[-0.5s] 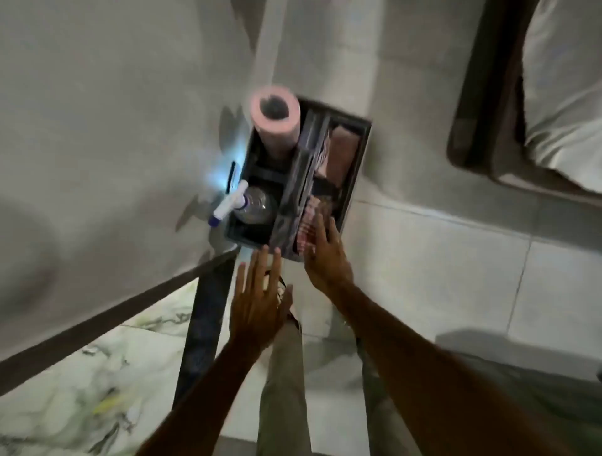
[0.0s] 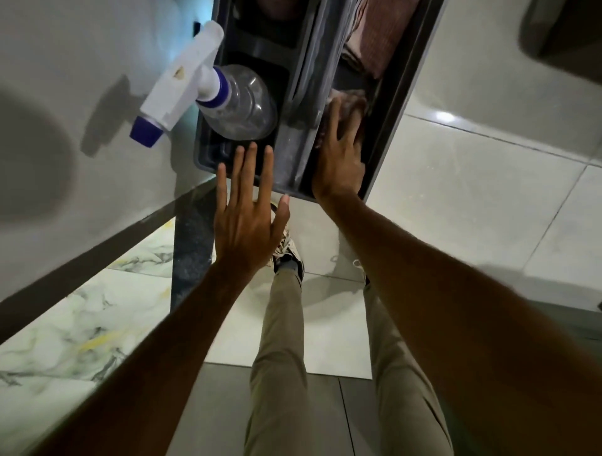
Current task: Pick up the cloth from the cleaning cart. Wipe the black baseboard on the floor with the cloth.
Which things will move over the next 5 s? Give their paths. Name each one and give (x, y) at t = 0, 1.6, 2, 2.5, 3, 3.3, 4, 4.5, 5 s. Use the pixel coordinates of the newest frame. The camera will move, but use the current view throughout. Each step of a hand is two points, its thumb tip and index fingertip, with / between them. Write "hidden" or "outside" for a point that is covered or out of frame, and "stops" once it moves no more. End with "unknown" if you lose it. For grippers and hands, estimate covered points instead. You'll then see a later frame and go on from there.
red and white checkered cloth: (342, 118) (202, 274) (179, 251) (179, 250) (181, 256) (189, 267) (179, 268) (176, 288) (175, 303)
left hand: (284, 193)/(264, 151) (229, 341)/(205, 338) (233, 294)/(215, 293) (233, 294)/(214, 294) (232, 294)/(213, 296) (232, 295)/(213, 296) (232, 296)/(213, 298) (231, 308)/(213, 312) (231, 313)/(215, 317)
right hand: (315, 167)/(337, 103) (198, 275)/(195, 262) (193, 257)/(178, 247) (191, 258)/(178, 247) (187, 266)/(174, 255) (199, 273)/(185, 263) (183, 277)/(169, 264) (183, 295)/(168, 285) (184, 307)/(165, 303)

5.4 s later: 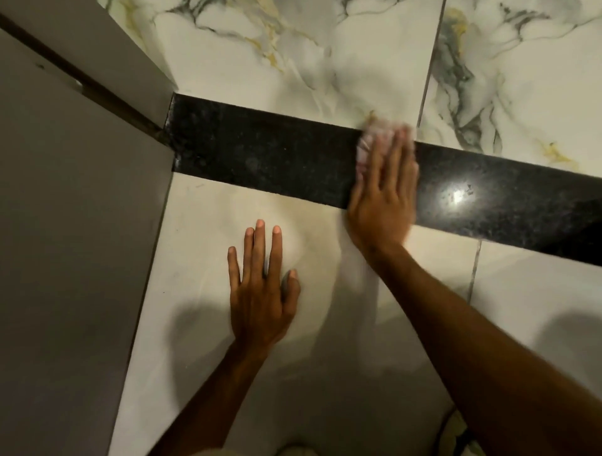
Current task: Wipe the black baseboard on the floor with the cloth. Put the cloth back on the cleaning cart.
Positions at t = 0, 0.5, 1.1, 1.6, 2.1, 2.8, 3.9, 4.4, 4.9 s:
red and white checkered cloth: (381, 154) (362, 142) (286, 121) (240, 115) (320, 127) (572, 225) outside outside hidden
left hand: (290, 267)/(270, 229) (268, 250)/(247, 217) (250, 245)/(219, 220) (247, 243)/(218, 219) (274, 246)/(245, 215) (417, 270)/(417, 221) (434, 272)/(438, 225) (578, 381)/(572, 279) unknown
right hand: (360, 173)/(385, 135) (341, 162)/(368, 123) (269, 144)/(288, 105) (233, 141)/(241, 96) (314, 157)/(325, 109) (539, 244)/(582, 216) (597, 186)/outside outside unknown

